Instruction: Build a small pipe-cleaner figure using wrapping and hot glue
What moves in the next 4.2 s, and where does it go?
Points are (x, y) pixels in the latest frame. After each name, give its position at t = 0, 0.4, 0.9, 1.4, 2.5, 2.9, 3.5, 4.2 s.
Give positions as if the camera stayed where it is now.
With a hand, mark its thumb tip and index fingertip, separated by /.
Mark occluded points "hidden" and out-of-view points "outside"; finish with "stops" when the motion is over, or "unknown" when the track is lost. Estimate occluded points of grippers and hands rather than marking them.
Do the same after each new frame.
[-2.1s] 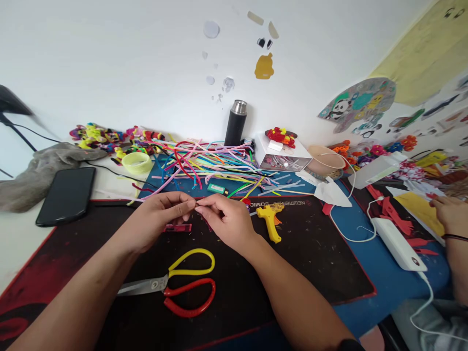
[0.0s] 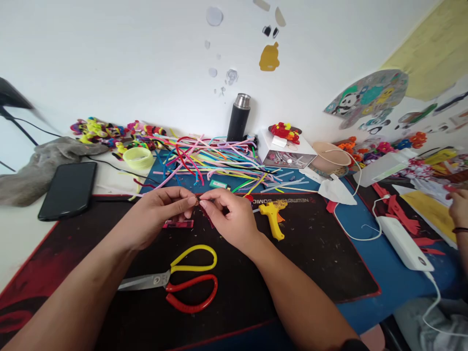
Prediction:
left hand: (204, 199)/(192, 210) (206, 201)/(193, 213) (203, 200)/(195, 210) (203, 201)/(196, 207) (201, 199)/(197, 208) (204, 202)/(199, 211) (202, 200)/(198, 207) (200, 201)/(199, 203)

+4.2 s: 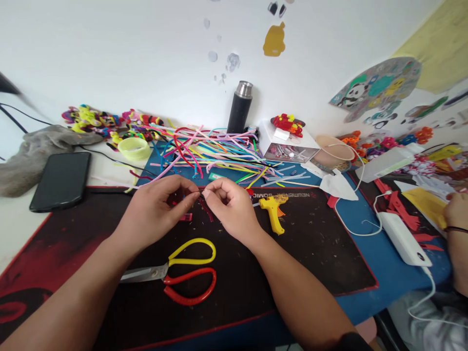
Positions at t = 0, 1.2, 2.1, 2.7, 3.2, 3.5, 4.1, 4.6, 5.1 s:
small dark red pipe-cleaner piece: (201, 192) (200, 192) (200, 193) (200, 195) (197, 199) (195, 201) (195, 193) (197, 197) (198, 197)
left hand: (199, 194)/(197, 196) (195, 193)/(196, 196) (197, 194)/(198, 199) (203, 193)/(196, 200) (202, 199)/(196, 205) (200, 203)/(194, 209) (199, 192)/(188, 201) (204, 195)/(194, 204) (203, 198)/(195, 205)
right hand: (202, 192)/(205, 197) (200, 193)/(204, 197) (198, 195)/(204, 201) (199, 199)/(205, 203) (197, 203)/(202, 205) (195, 207)/(200, 209) (199, 195)/(201, 197) (200, 199)/(200, 202) (201, 201)/(199, 202)

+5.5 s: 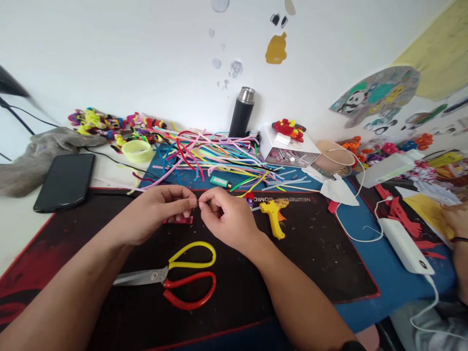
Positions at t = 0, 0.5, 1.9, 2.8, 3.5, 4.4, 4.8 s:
left hand: (204, 204)/(195, 209) (208, 206)/(198, 209) (208, 198)/(192, 204) (208, 198)/(194, 203) (209, 193)/(199, 205) (208, 196)/(200, 202) (207, 197)/(200, 203)
right hand: (202, 205)/(200, 206) (204, 206)/(205, 209) (202, 197)/(199, 198) (202, 198)/(200, 201) (203, 198)/(206, 202) stops

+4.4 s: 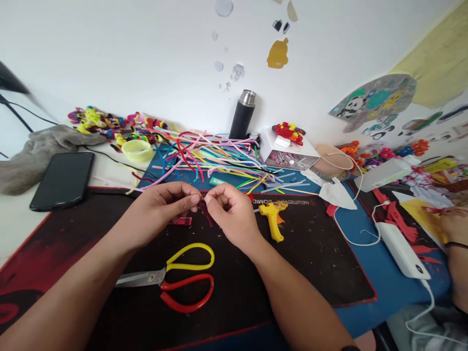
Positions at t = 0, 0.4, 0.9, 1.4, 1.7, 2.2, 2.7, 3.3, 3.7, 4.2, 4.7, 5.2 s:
left hand: (208, 198)/(199, 204) (207, 198)/(200, 205) (203, 199)/(194, 205) (203, 201)/(196, 208) (204, 202)/(198, 207) (201, 204)/(199, 209) (200, 205)/(199, 208) (197, 204)/(198, 209) (197, 204)/(197, 208) (198, 203)/(199, 208) (200, 203)/(199, 206) (204, 199)/(202, 203)
right hand: (204, 199)/(208, 203) (203, 200)/(207, 204) (199, 201)/(203, 204) (200, 201)/(204, 205) (200, 201)/(204, 205) (196, 200)/(205, 205) (195, 201)/(204, 205) (193, 203)/(203, 206) (193, 202)/(203, 205) (193, 201)/(204, 204) (195, 203)/(205, 205) (199, 196)/(209, 202)

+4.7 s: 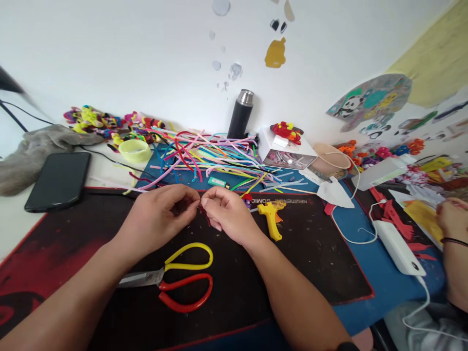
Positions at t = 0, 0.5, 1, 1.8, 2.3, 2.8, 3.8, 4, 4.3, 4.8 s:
left hand: (198, 203)/(197, 205) (202, 198)/(200, 202) (200, 197)/(198, 202) (208, 199)/(202, 197) (203, 199)/(199, 201) stops

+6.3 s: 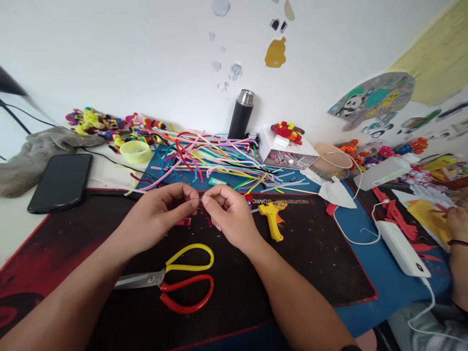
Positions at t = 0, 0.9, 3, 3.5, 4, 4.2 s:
right hand: (198, 197)/(204, 203) (199, 200)/(204, 206) (247, 162)/(242, 177) (237, 169)/(237, 180) (227, 176)/(228, 184) (212, 184)/(216, 193)

